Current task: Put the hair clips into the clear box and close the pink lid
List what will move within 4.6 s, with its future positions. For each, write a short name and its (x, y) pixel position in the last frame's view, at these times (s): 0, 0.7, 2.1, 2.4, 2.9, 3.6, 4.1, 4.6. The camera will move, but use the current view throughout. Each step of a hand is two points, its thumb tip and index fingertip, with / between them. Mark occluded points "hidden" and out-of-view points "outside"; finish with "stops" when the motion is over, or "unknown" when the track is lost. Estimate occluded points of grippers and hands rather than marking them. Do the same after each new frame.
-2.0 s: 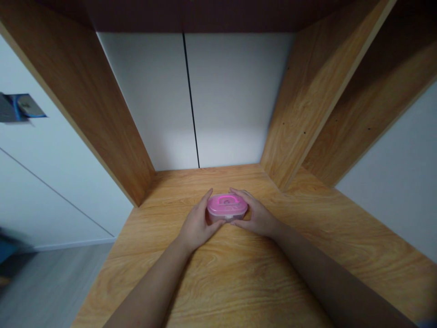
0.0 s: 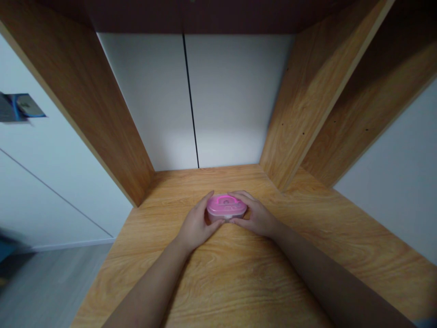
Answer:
clear plastic box with hinged lid: (227, 209) (251, 183) (276, 186) stops
pink oval inner lid: (227, 205) (251, 180) (277, 182) stops
left hand: (222, 220)/(214, 193) (221, 218)/(210, 189) (218, 216)/(214, 193) (216, 216)/(219, 204) (215, 219)/(214, 213) stops
right hand: (231, 221)/(227, 196) (248, 191)/(257, 174) (254, 192)/(256, 178) (234, 217)/(232, 207) (235, 221)/(233, 211) stops

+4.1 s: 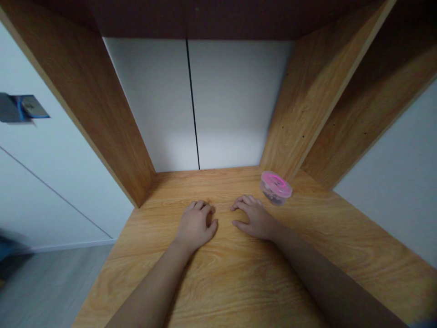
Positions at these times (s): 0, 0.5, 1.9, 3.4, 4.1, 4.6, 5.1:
clear plastic box with hinged lid: (276, 189) (276, 189) (271, 184) (219, 207) stops
pink oval inner lid: (277, 184) (277, 184) (271, 181) (219, 205) stops
left hand: (216, 220)/(215, 214) (216, 220)/(214, 214) (215, 219)/(214, 214) (222, 217)/(209, 199) (226, 218)/(212, 208) (225, 220)/(212, 209) (224, 223)/(212, 197)
right hand: (236, 223)/(233, 212) (236, 223)/(233, 212) (272, 189)/(272, 179) (226, 215)/(227, 217) (228, 206)/(228, 211) (228, 207)/(228, 213) (232, 202)/(236, 201)

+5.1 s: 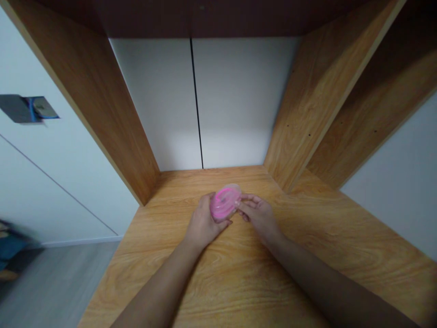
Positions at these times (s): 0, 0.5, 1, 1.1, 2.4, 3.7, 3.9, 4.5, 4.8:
pink oval inner lid: (225, 204) (229, 206) (229, 205) (229, 205) (267, 186) (257, 193) (254, 194) (250, 194) (259, 188)
right hand: (236, 201)/(240, 200) (242, 203)/(244, 180) (234, 215)/(237, 186) (233, 218)/(236, 187) (262, 191)/(270, 180) (265, 186)/(263, 183) (262, 189)/(259, 186) (255, 199)/(252, 195) (267, 188)/(267, 188)

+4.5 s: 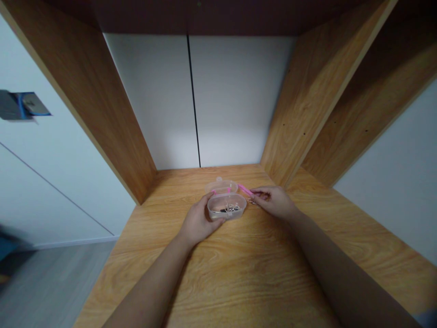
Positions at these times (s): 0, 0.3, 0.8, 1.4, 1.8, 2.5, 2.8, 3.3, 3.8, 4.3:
pink oval inner lid: (247, 191) (256, 186) (265, 190) (270, 186) (273, 188) stops
black hair clip: hidden hidden hidden hidden hidden hidden hidden hidden (233, 217) (238, 231)
left hand: (222, 220)/(215, 193) (222, 220)/(216, 193) (222, 220)/(215, 193) (223, 220)/(215, 194) (222, 219)/(216, 193) (223, 215)/(215, 190) (221, 213)/(203, 184) (221, 218)/(221, 195) (220, 218)/(223, 195) (216, 216)/(225, 200)
right hand: (252, 196)/(249, 193) (264, 186)/(263, 186) (268, 187)/(269, 185) (271, 193)/(268, 188) (247, 196)/(241, 185) (244, 202)/(237, 187) (246, 198)/(239, 189) (251, 200)/(242, 198) (255, 201)/(248, 204) (252, 200)/(247, 195)

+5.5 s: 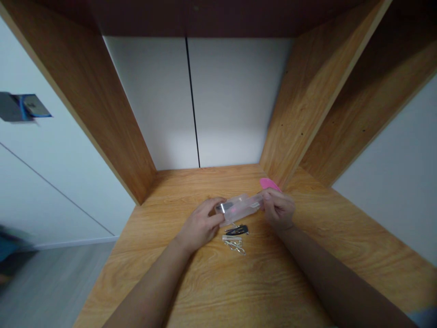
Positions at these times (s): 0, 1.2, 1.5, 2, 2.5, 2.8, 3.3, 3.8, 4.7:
clear plastic box with hinged lid: (240, 208) (221, 196) (219, 197) (219, 197) (218, 198) (218, 197) (219, 197) (219, 197) (223, 200)
black hair clip: (237, 231) (237, 231) (237, 231) (236, 230) (232, 221) (231, 215) (233, 220) (234, 218) (230, 197)
black hair clip: (226, 207) (233, 221) (233, 221) (233, 221) (233, 221) (233, 221) (231, 221) (232, 220) (230, 198)
left hand: (219, 219)/(228, 219) (217, 212)/(212, 194) (215, 211)/(210, 196) (215, 211)/(210, 196) (214, 210)/(209, 197) (214, 211)/(209, 196) (214, 210)/(208, 197) (214, 210)/(209, 197) (217, 215)/(213, 198)
right hand: (264, 197)/(261, 209) (241, 202)/(239, 188) (239, 215)/(238, 216) (241, 235)/(241, 227) (241, 227)/(238, 226) (240, 217)/(233, 215) (240, 225)/(232, 221) (242, 221)/(235, 218) (241, 198)/(236, 193)

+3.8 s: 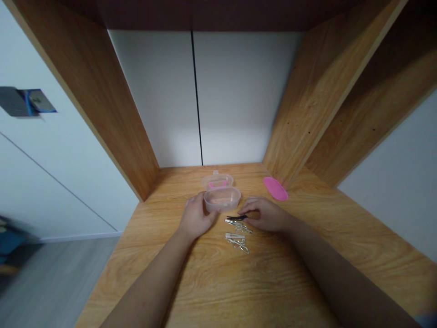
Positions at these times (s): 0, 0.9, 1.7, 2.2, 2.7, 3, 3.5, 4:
black hair clip: (237, 217) (234, 195) (225, 201) stops
black hair clip: (236, 219) (234, 196) (224, 202) stops
bunch of silver hair clips: (235, 237) (235, 237) (235, 237) (235, 237) (232, 235) (232, 234) (232, 231) (238, 201)
right hand: (245, 220)/(238, 217) (245, 197)/(239, 191) (239, 231)/(238, 226) (242, 223)/(237, 221) (239, 238)/(233, 234) (239, 237)/(235, 238) (235, 235)/(234, 235) (242, 204)/(241, 202)

